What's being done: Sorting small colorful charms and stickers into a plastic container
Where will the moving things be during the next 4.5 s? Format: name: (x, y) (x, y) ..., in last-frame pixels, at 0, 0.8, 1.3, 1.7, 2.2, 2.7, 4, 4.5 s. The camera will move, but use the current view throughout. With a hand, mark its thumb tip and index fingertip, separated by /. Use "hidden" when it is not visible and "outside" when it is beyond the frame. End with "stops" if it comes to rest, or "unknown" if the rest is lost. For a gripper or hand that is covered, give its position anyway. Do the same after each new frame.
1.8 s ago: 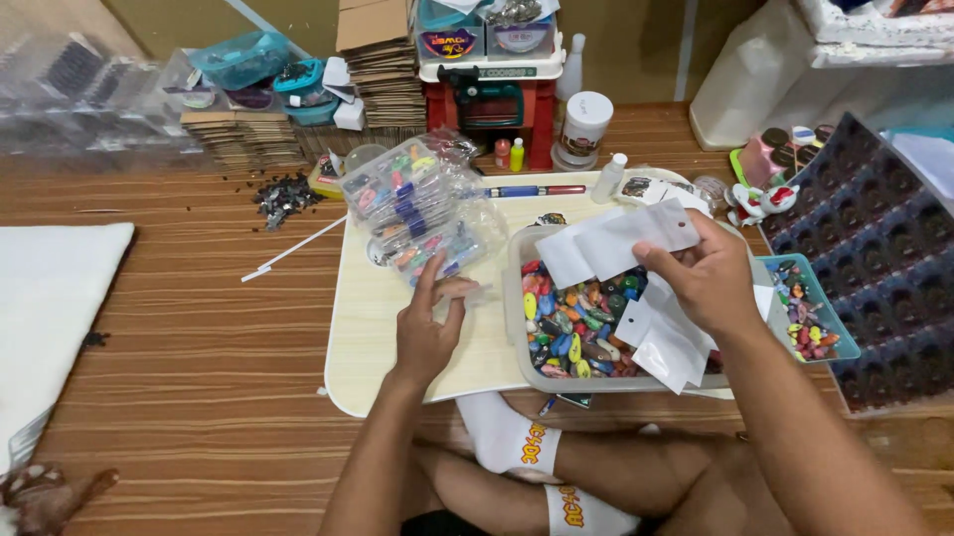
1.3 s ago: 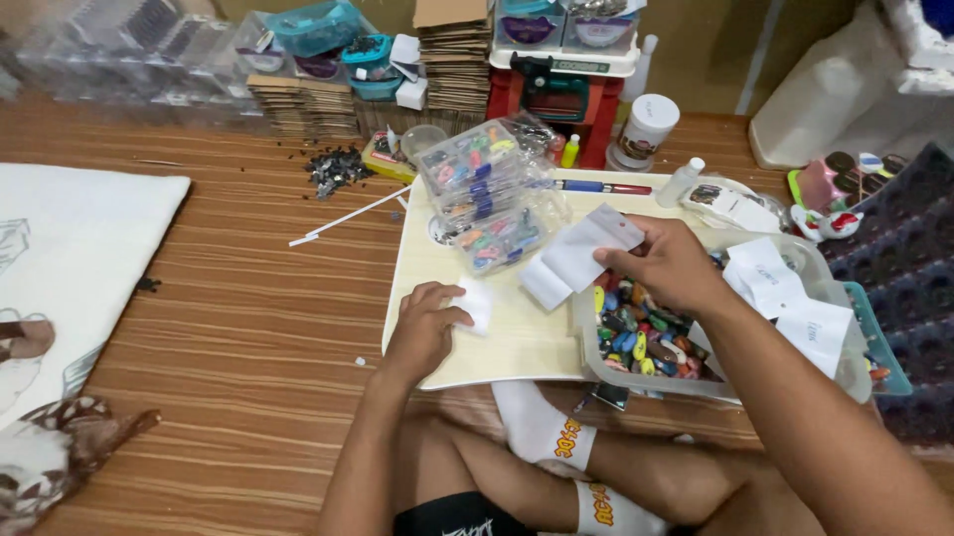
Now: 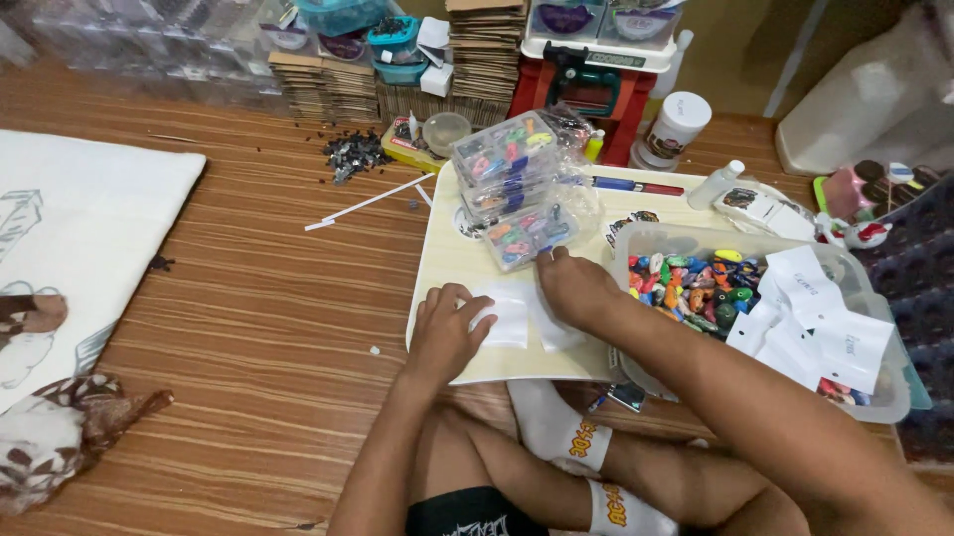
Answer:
bunch of white plastic pouches: (555, 323) (588, 309) (588, 309) (588, 309) (588, 309) hidden hidden hidden
small white plastic pouch: (775, 345) (775, 345) (765, 351) (682, 306) (532, 297) (486, 310) (469, 311) (469, 311)
small white plastic pouch: hidden (783, 341) (775, 328) (759, 312) (655, 294) (548, 312) (517, 306) (517, 306)
left hand: (491, 323)/(488, 306) (642, 311)/(650, 294) (709, 345)/(716, 315) (638, 293)/(663, 276) (507, 290)/(524, 277) (453, 336)/(470, 329) (729, 321)/(756, 302) (732, 328)/(744, 302)
right hand: (559, 282)/(553, 264) (782, 372)/(779, 313) (794, 356)/(789, 306) (792, 321)/(798, 280) (701, 276)/(681, 259) (571, 280)/(566, 278) (772, 327)/(783, 279) (829, 313)/(800, 278)

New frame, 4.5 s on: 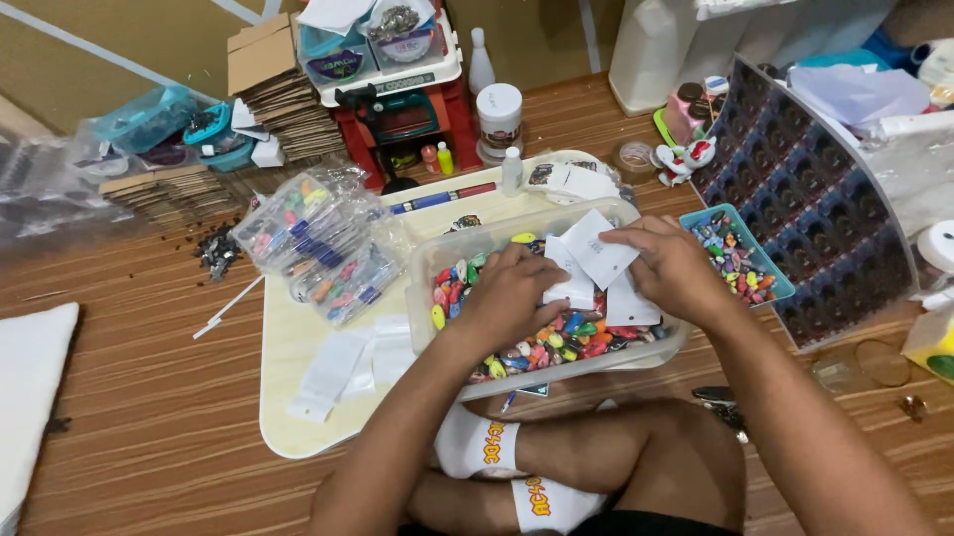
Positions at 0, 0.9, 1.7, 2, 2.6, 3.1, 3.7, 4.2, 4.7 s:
small white plastic pouch: (568, 277) (501, 246) (349, 360) (350, 366) (329, 378) (329, 378) (329, 378) hidden hidden
small white plastic pouch: (599, 247) (571, 245) (395, 339) (406, 350) (393, 351) (383, 351) (383, 351) hidden hidden
small white plastic pouch: (630, 302) (630, 302) (630, 302) (630, 302) (622, 281) (615, 263) (451, 297) (367, 350) (381, 349)
left hand: (561, 307)/(565, 279) (504, 259)/(492, 224) (351, 361)/(335, 341) (347, 357)/(325, 332) (423, 315)/(410, 295) (498, 305)/(496, 281) (447, 316)/(444, 292) (371, 364)/(362, 335) (380, 352)/(370, 330)
right hand: (637, 263)/(603, 241) (586, 232)/(579, 211) (402, 315)/(400, 307) (401, 313)/(393, 296) (583, 287)/(576, 259) (642, 292)/(632, 283) (508, 269)/(493, 249) (478, 279)/(467, 260) (490, 279)/(481, 261)

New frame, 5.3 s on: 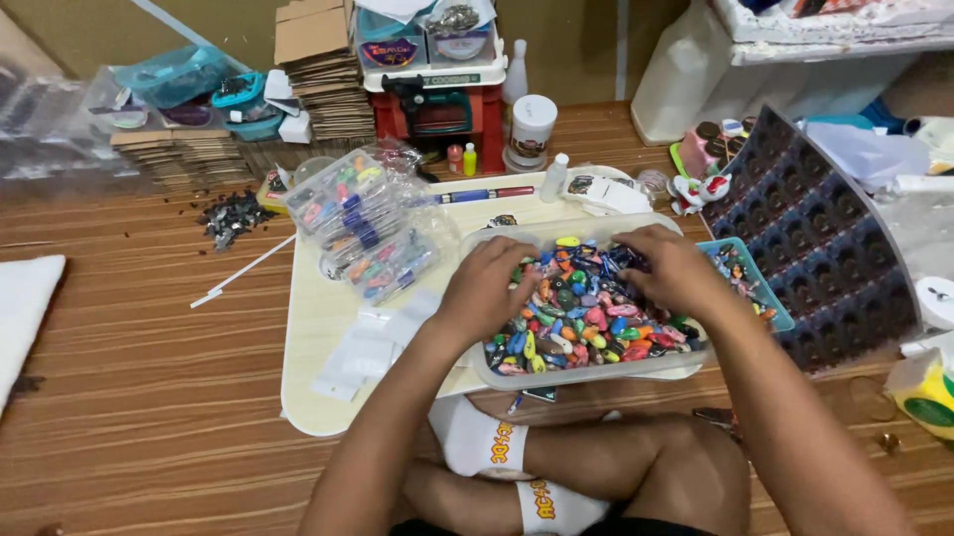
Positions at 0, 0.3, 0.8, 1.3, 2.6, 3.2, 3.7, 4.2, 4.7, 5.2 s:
blue carabiner clip: hidden hidden (582, 252) (589, 234) (372, 307) (401, 313) stops
blue carabiner clips: hidden hidden (608, 259) (610, 238) (414, 301) (429, 309) stops
left hand: (534, 277)/(540, 254) (573, 261)/(576, 237) (577, 265)/(586, 253) (580, 250)/(582, 236) (391, 312)/(396, 298) (393, 298)/(398, 288) (532, 265)/(538, 256) (569, 261)/(572, 254) (581, 254)/(570, 251) (592, 257)/(575, 255)
right hand: (627, 279)/(617, 245) (619, 276)/(609, 250) (616, 273)/(604, 254) (619, 254)/(615, 236) (425, 297)/(424, 289) (476, 257)/(463, 248) (612, 283)/(593, 263) (601, 277)/(592, 269) (602, 277)/(593, 272) (627, 261)/(615, 254)

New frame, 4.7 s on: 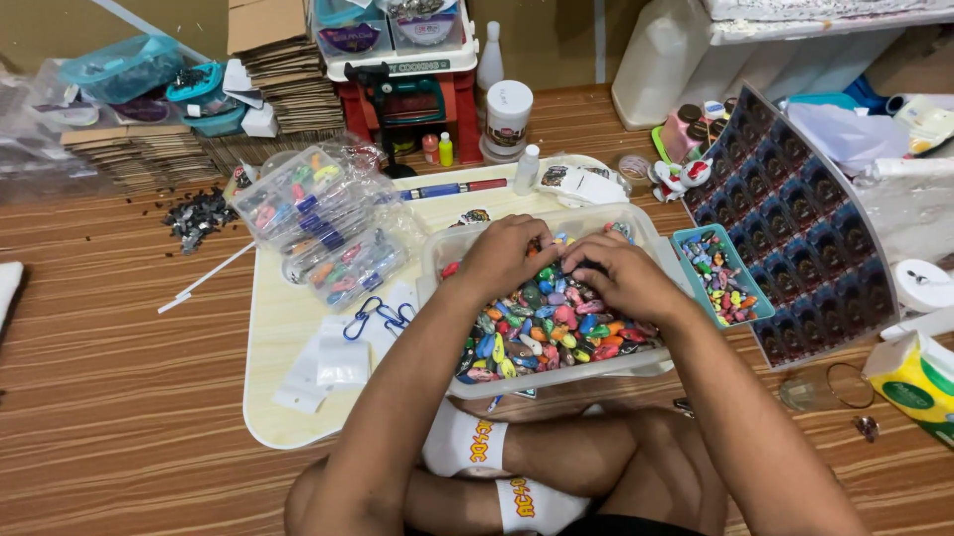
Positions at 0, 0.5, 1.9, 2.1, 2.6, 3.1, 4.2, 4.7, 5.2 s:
bunch of blue carabiner clips: (576, 260) (581, 256) (583, 240) (581, 238) (500, 249) (376, 307) hidden (371, 322) (371, 322)
left hand: (554, 255)/(544, 252) (565, 259)/(548, 257) (565, 252)/(569, 242) (569, 248)/(575, 239) (499, 270)/(501, 257) (373, 317)/(378, 306) (405, 310)/(405, 290) (495, 299)/(504, 276) (514, 312)/(518, 295)
right hand: (577, 278)/(568, 273) (604, 259)/(591, 252) (611, 247)/(607, 230) (604, 248)/(601, 231) (533, 249)/(532, 226) (405, 296)/(395, 288) (491, 266)/(476, 254) (570, 275)/(561, 260) (562, 264)/(553, 249)

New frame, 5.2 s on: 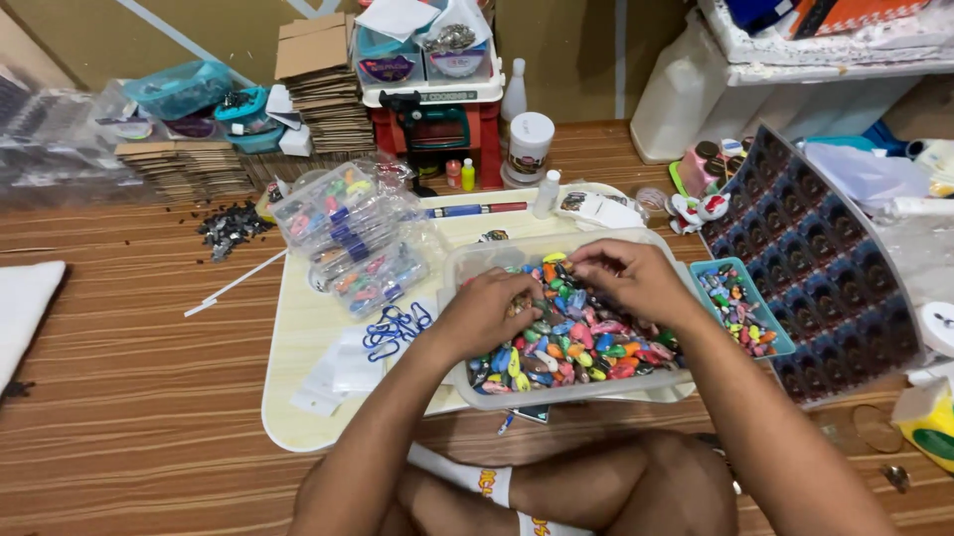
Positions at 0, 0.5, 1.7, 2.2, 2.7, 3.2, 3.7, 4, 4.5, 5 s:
small black charm: hidden hidden hidden (536, 280) (515, 260) stops
left hand: (530, 319)/(535, 303) (526, 284)/(530, 266) (535, 314)/(530, 297) (532, 306)/(524, 287) (521, 274)/(526, 250) (521, 267)/(526, 248) (518, 268)/(523, 251) (513, 266)/(524, 251) (510, 261)/(522, 250) (518, 262)/(525, 249)
right hand: (579, 276)/(570, 261) (549, 279)/(542, 261) (558, 286)/(551, 276) (555, 283)/(551, 264) (563, 269)/(556, 253) (571, 254)/(566, 240) (573, 250)/(566, 239) (576, 251)/(569, 242) (595, 260)/(590, 254) (582, 256)/(572, 246)

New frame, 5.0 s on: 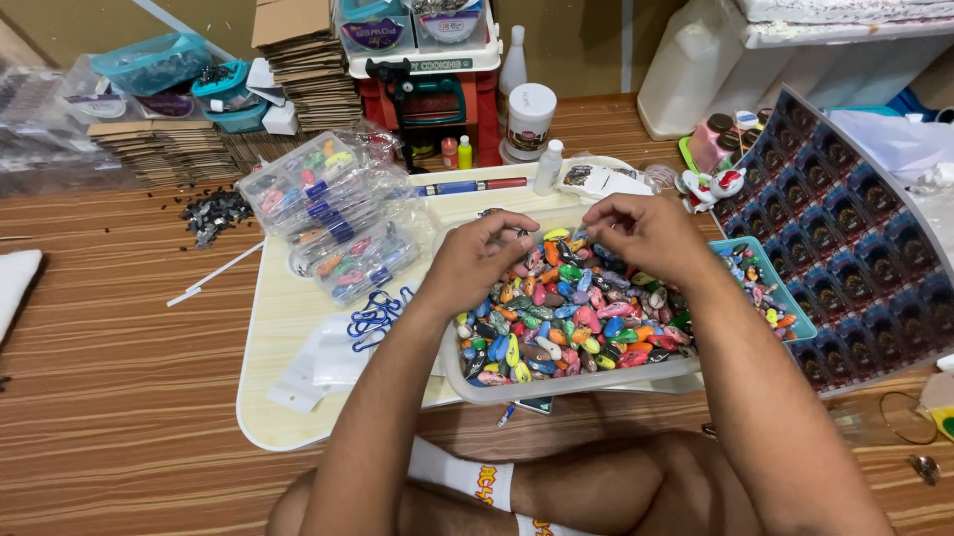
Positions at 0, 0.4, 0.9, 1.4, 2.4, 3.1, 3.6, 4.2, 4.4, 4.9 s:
small lavender charm: hidden hidden hidden hidden hidden (568, 297) (548, 260) (545, 256) stops
left hand: (526, 242)/(534, 226) (523, 250)/(529, 221) (516, 230)/(523, 206) (497, 234)/(518, 225) (544, 321)/(546, 300) (556, 307)/(572, 285) (545, 281)/(558, 257) (540, 271)/(552, 246) (538, 273)/(550, 249) (535, 257)/(547, 242)
right hand: (598, 235)/(587, 224) (593, 244)/(583, 234) (594, 242)/(584, 230) (595, 243)/(585, 231) (599, 232)/(591, 224) (600, 230)/(591, 223) (588, 253)/(578, 232) (583, 248)/(573, 228) (587, 242)/(582, 228) (591, 237)/(586, 232)

